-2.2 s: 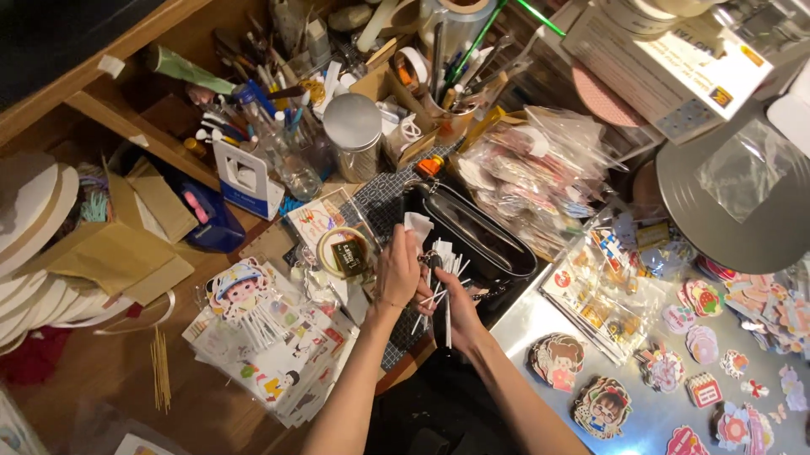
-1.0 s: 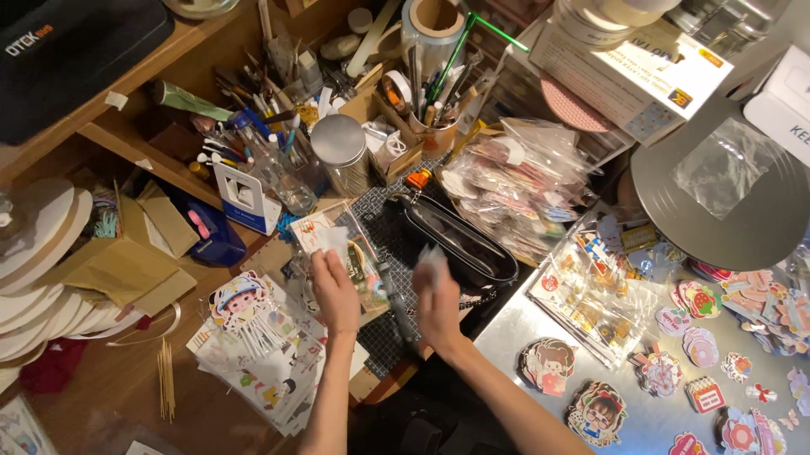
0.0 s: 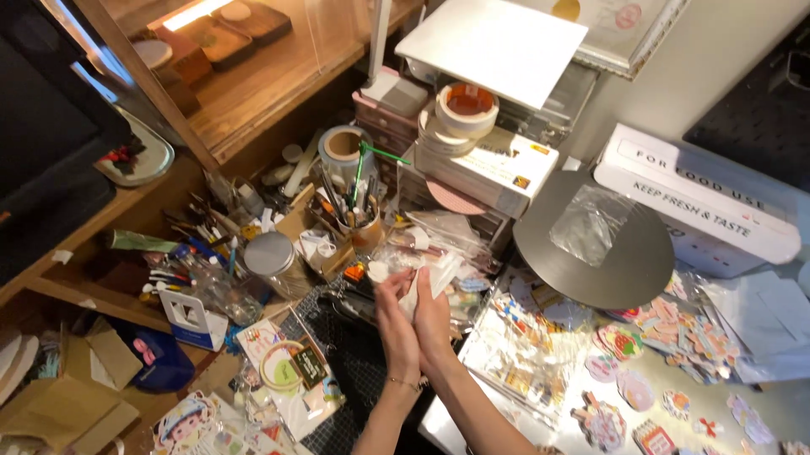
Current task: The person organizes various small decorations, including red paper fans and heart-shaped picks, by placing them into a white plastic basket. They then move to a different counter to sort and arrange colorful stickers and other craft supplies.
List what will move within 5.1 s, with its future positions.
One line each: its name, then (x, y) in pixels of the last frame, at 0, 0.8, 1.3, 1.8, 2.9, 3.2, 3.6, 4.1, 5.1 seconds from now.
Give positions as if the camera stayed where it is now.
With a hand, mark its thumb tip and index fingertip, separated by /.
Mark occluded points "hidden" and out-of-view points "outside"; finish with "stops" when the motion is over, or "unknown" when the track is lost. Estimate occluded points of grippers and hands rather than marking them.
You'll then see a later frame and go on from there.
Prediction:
bundle of white paper strips: (425, 283) (409, 111) (369, 130) (364, 125) hidden hidden hidden hidden hidden
small pink organizer drawer: (380, 118) (384, 127) (369, 139) (373, 146) (386, 116) (386, 116) (386, 116) (386, 116) hidden
thin roll of tape: (286, 365) (286, 365) (286, 365) (286, 365) (286, 365) (286, 365) (286, 365) (273, 349) hidden
left hand: (382, 290)/(403, 275) (389, 137)/(385, 134) (373, 155)/(365, 156) (370, 160)/(362, 159) (321, 243)/(314, 230) (397, 435)/(394, 378) (337, 389)/(351, 358) (266, 369)/(277, 356) (335, 175)/(336, 161)
right hand: (438, 268)/(426, 284) (396, 108)/(400, 129) (388, 130)/(389, 124) (379, 138)/(381, 119) (445, 274)/(417, 280) (386, 383)/(380, 405) (341, 403)/(334, 360) (346, 382)/(342, 379) (614, 413)/(558, 382)

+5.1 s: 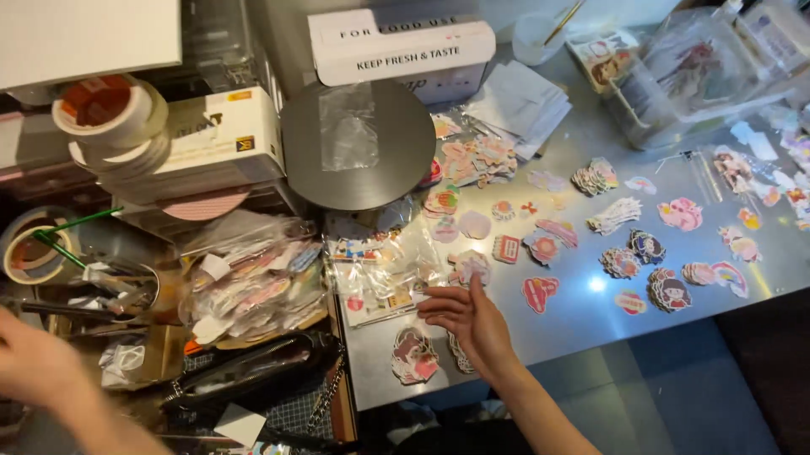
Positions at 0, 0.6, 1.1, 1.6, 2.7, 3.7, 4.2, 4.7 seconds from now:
clear packet with dark-haired girl topper: (737, 171) (737, 171) (737, 171) (737, 171) outside (783, 147) (794, 145) (787, 144)
left hand: (5, 332)/outside (707, 308)/(708, 281) unknown
right hand: (472, 280)/(427, 290) outside/(767, 278) outside outside outside outside outside outside

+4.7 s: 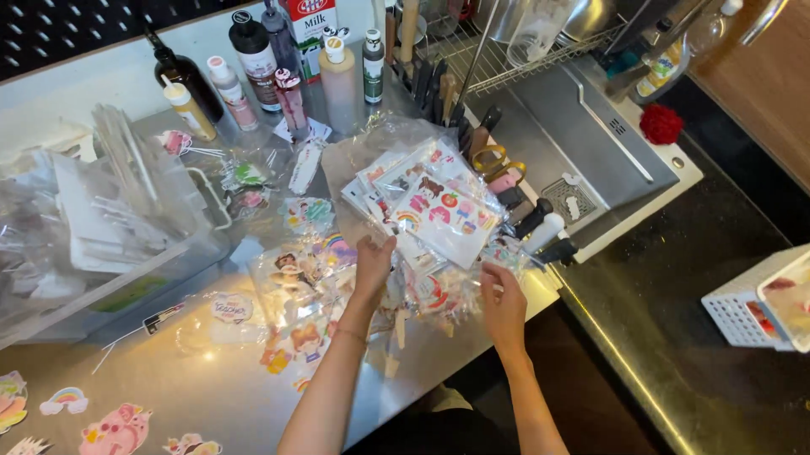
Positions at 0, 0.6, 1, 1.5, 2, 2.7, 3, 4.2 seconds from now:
stack of packaged sticker sheets: (430, 209) (431, 170) (406, 167) (385, 148) (388, 178) (403, 149) (391, 156) (405, 172)
clear bag with pink character sticker: hidden hidden hidden hidden hidden hidden (488, 154) (417, 207)
empty clear plastic bag: hidden hidden hidden (436, 25) (426, 197) (408, 37) (463, 4) (453, 259)
left hand: (397, 239)/(371, 239) (459, 172)/(417, 170) (410, 169)/(366, 148) (378, 188)/(360, 169) (368, 217)/(334, 192) (390, 179)/(370, 170) (383, 159)/(361, 156) (340, 205)/(373, 194)
right hand: (486, 275)/(482, 265) (457, 222)/(453, 185) (490, 168)/(490, 147) (426, 159)/(458, 103) (441, 173)/(454, 126) (457, 83)/(469, 83) (524, 27)/(527, 23) (451, 227)/(433, 213)

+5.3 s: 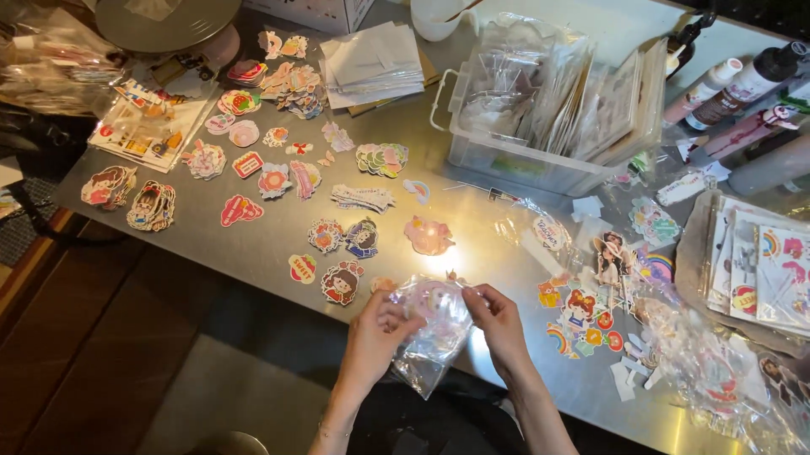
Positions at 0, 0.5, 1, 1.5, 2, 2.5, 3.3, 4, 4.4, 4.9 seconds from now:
clear bag with pink character sticker: (430, 310) (519, 288) (578, 301) (668, 293) (598, 272) (457, 299) (401, 257) (403, 252) (399, 264) (351, 234)
empty clear plastic bag: (424, 354) (438, 344) (462, 229) hidden hidden hidden hidden hidden hidden hidden
small pile of pink cake stickers: (454, 294) (454, 294) (454, 294) (454, 294) (454, 294) (473, 277) (448, 286) (459, 296) stops
left hand: (425, 322)/(407, 304) (408, 342)/(414, 339) (447, 265)/(450, 256) (623, 297)/(627, 286) (565, 288)/(558, 272) (489, 297)/(487, 288) (412, 321)/(443, 228) (419, 283)/(410, 214) (407, 292)/(403, 244) (364, 253)/(342, 215)
right hand: (466, 291)/(463, 305) (540, 287)/(537, 286) (615, 309)/(617, 300) (692, 312)/(700, 313) (589, 267)/(583, 259) (516, 258)/(516, 242) (451, 257)/(439, 260) (432, 246)/(434, 251) (422, 254)/(406, 248) (424, 254)/(446, 225)

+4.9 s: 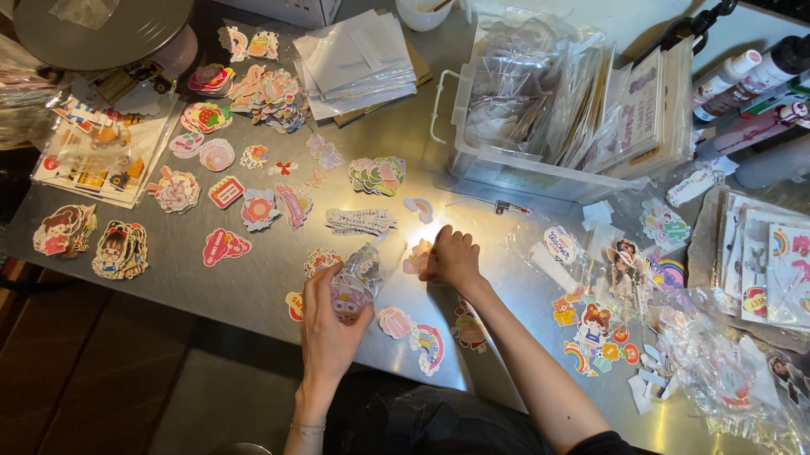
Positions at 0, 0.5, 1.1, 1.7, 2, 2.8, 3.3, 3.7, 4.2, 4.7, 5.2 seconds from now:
clear bag with pink character sticker: (352, 291) (348, 287) (392, 296) (417, 310) (409, 324) (476, 332) (574, 387) (536, 420) (510, 365) (450, 337) (435, 280)
pile of pink character stickers: (421, 259) (426, 265) (438, 265) (428, 266) (431, 299) hidden hidden hidden hidden hidden hidden
left hand: (367, 306)/(339, 266) (364, 303)/(334, 265) (409, 306)/(383, 259) (434, 326)/(401, 263) (419, 315)/(406, 288) (476, 342)/(465, 324) (557, 391)/(560, 376) (514, 375)/(498, 344) (481, 345)/(481, 341) (444, 283)/(455, 288) (442, 260)/(434, 233)
right hand: (424, 275)/(445, 244) (421, 273)/(433, 259) (439, 268)/(451, 267) (420, 279)/(435, 275) (435, 291)/(428, 287) (532, 330)/(515, 296) (612, 380)/(602, 368) (550, 376)/(539, 328) (546, 300)/(538, 294) (486, 326)/(469, 313) (632, 359)/(606, 357)

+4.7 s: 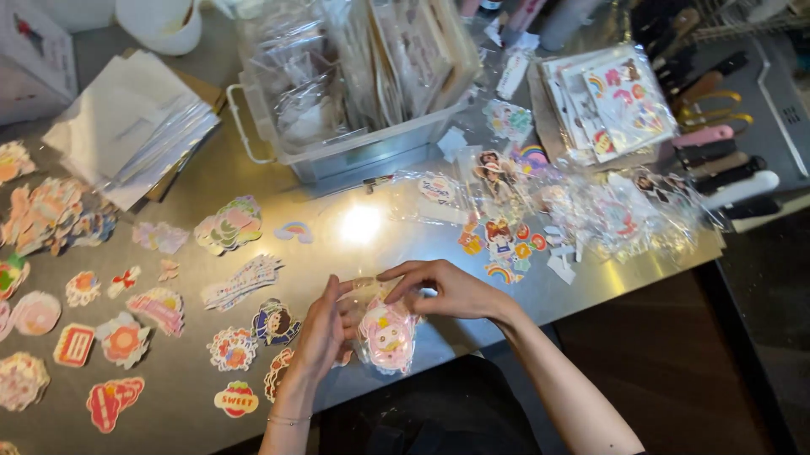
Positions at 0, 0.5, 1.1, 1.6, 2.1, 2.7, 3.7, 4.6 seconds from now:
clear bag with pink character sticker: (386, 331) (352, 282) (347, 280) (347, 280) (347, 280) (347, 280) hidden hidden
small clear plastic bag: hidden hidden (621, 202) (573, 211) hidden hidden hidden hidden
clear packet with green topper: (462, 71) (462, 71) (462, 71) (462, 71) (462, 71) hidden (470, 73) (689, 284)
left hand: (353, 288)/(368, 283) (347, 262)/(324, 243) (586, 218)/(593, 221) (578, 256)/(574, 235) (459, 292)/(454, 273) (394, 290)/(399, 275) (491, 85)/(457, 80) (655, 303)/(651, 280)
right hand: (403, 308)/(385, 305) (539, 246)/(521, 256) (640, 267)/(650, 265) (596, 224)/(586, 209) (470, 137)/(476, 124) (492, 108)/(493, 102) (611, 168)/(640, 150) (748, 259)/(735, 270)

